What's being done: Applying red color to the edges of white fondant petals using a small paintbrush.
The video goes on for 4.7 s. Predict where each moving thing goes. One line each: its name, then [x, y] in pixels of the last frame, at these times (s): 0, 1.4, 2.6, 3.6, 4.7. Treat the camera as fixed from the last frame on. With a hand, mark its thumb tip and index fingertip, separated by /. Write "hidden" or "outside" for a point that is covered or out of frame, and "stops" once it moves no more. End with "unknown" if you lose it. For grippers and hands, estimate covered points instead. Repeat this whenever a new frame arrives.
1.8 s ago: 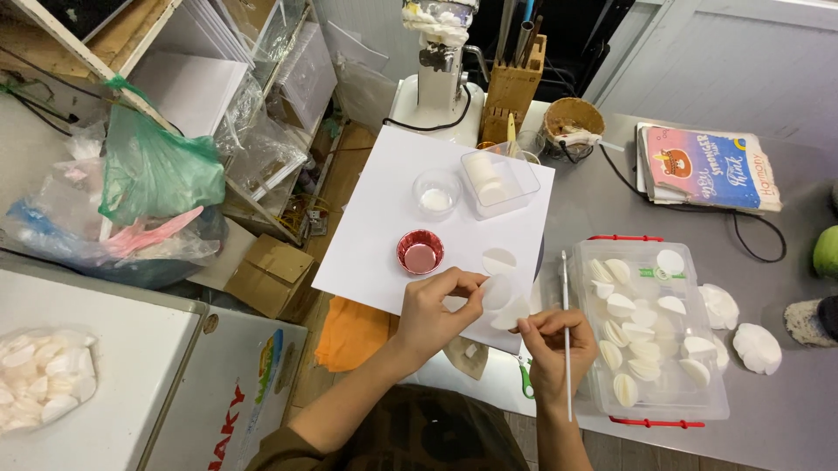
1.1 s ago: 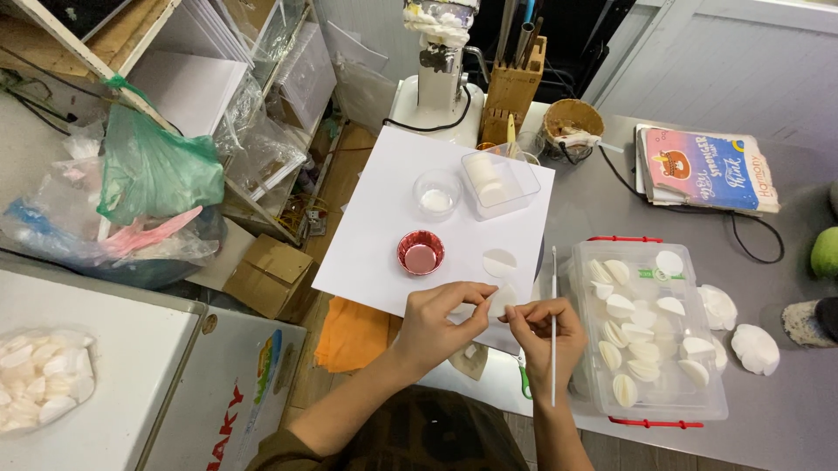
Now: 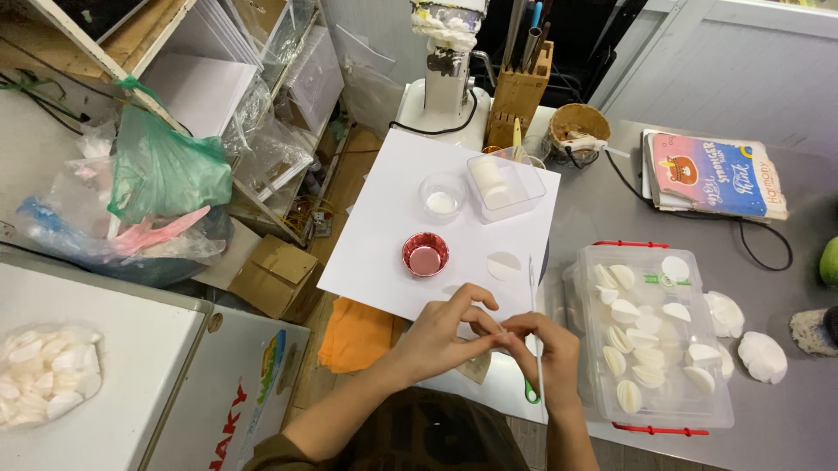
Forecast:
thin white paintbrush: [537, 338] [527, 323] [531, 315] [520, 314] [528, 316]
folded white layered petal: [503, 336] [466, 310] [471, 316] [473, 293] [471, 319]
left hand: [501, 339]/[491, 306] [450, 302]/[451, 289] [459, 316]/[451, 305] [462, 278]/[468, 257] [459, 319]/[453, 289]
right hand: [500, 334]/[508, 327] [490, 313]/[487, 301] [499, 313]/[495, 306] [491, 299]/[484, 284] [489, 314]/[505, 314]

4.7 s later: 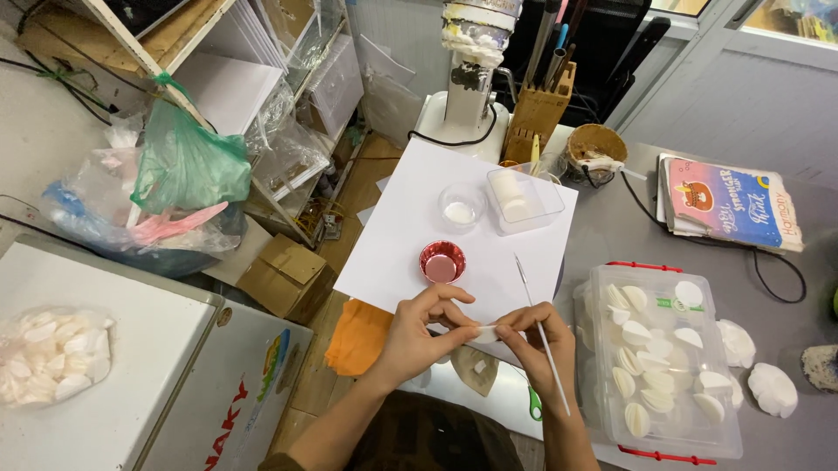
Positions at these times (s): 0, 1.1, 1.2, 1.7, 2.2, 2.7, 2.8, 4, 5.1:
thin white paintbrush: [542, 335] [540, 328] [546, 338] [492, 332] [475, 253] [428, 327] [430, 328] [489, 257] [541, 344]
folded white layered petal: [486, 334] [478, 340] [465, 327] [445, 323] [399, 306] [386, 297] [387, 295] [413, 309] [441, 337]
left hand: [474, 332]/[470, 302] [465, 364]/[463, 330] [455, 349]/[454, 313] [433, 340]/[438, 311] [389, 316]/[393, 297] [372, 303]/[379, 288] [373, 303]/[380, 288] [400, 315]/[414, 296] [415, 335]/[441, 321]
right hand: [503, 330]/[519, 331] [501, 332]/[518, 326] [502, 344]/[520, 335] [451, 339]/[452, 313] [449, 250]/[446, 254] [417, 316]/[411, 310] [417, 314]/[412, 309] [455, 256]/[457, 256] [484, 339]/[483, 332]

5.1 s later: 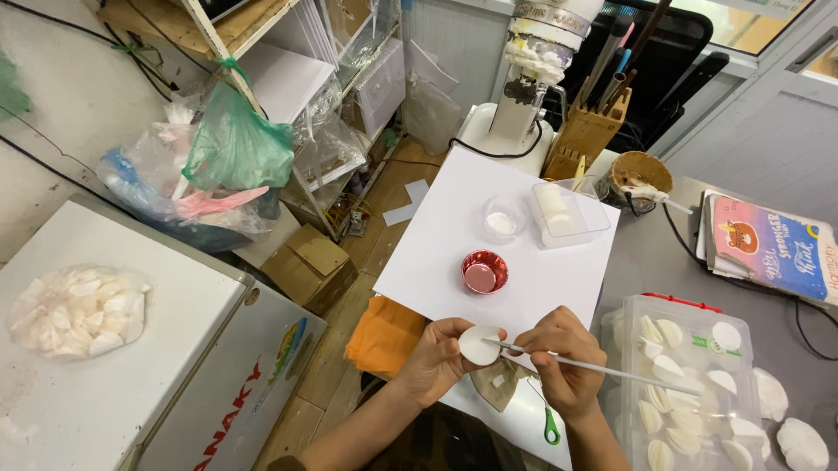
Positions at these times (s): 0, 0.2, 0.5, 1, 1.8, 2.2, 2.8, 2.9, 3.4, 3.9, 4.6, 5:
thin white paintbrush: [589, 366] [598, 372] [560, 351] [579, 407] [567, 418] [564, 417] [554, 413] [550, 411] [560, 313] [570, 355] [566, 399] [571, 383]
folded white layered petal: [479, 345] [481, 345] [459, 330] [479, 341] [521, 376] [518, 378] [517, 382] [517, 383] [473, 345] [456, 341] [464, 349] [466, 352]
left hand: [455, 340]/[479, 330] [457, 340]/[484, 330] [442, 333]/[456, 317] [466, 344]/[475, 332] [504, 383]/[511, 368] [501, 371]/[508, 365] [516, 391]/[517, 380] [510, 378]/[508, 373] [468, 352]/[475, 325] [448, 339]/[458, 318] [455, 347]/[466, 322] [459, 351]/[468, 326]
right hand: [531, 353]/[527, 346] [527, 347]/[533, 342] [531, 350]/[537, 326] [552, 398]/[548, 385] [533, 390]/[532, 383] [524, 390]/[530, 386] [514, 392]/[522, 382] [510, 392]/[522, 372] [532, 283]/[516, 269] [561, 342]/[527, 332] [565, 402]/[518, 381] [568, 384]/[524, 354]

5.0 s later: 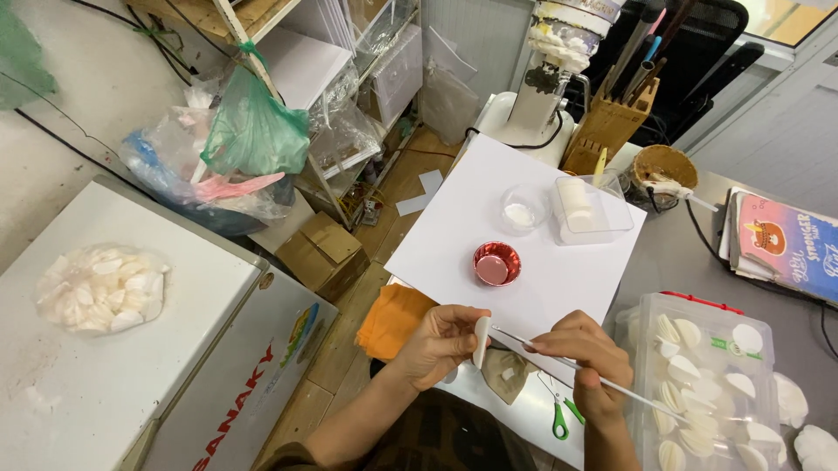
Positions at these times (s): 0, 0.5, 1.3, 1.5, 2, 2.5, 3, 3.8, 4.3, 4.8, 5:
thin white paintbrush: [589, 374] [589, 383] [597, 386] [592, 389] [570, 411] [572, 396] [569, 391] [579, 390] [581, 367] [585, 372] [583, 373]
folded white layered petal: [481, 340] [487, 347] [550, 377] [546, 378] [514, 402] [517, 365] [530, 348] [530, 362] [534, 353] [535, 353] [538, 345]
thin white petal disc: [449, 374] [449, 374] [449, 374] [460, 361] [493, 354] [534, 351] hidden hidden hidden hidden hidden
left hand: [473, 339]/[484, 315] [479, 345]/[498, 322] [456, 380]/[441, 368] [452, 374]/[445, 363] [478, 365]/[472, 362] [507, 356]/[502, 357] [524, 362]/[522, 347] [533, 370]/[543, 349] [539, 379]/[548, 332] [532, 361]/[543, 330] [539, 374]/[549, 321]
right hand: [587, 375]/[541, 344] [597, 401]/[543, 366] [563, 375]/[567, 369] [557, 379]/[562, 371] [527, 399]/[530, 393] [525, 373]/[534, 364] [529, 361]/[537, 354] [530, 372]/[550, 366] [541, 352]/[546, 344] [536, 359]/[539, 352] [535, 355]/[552, 343]

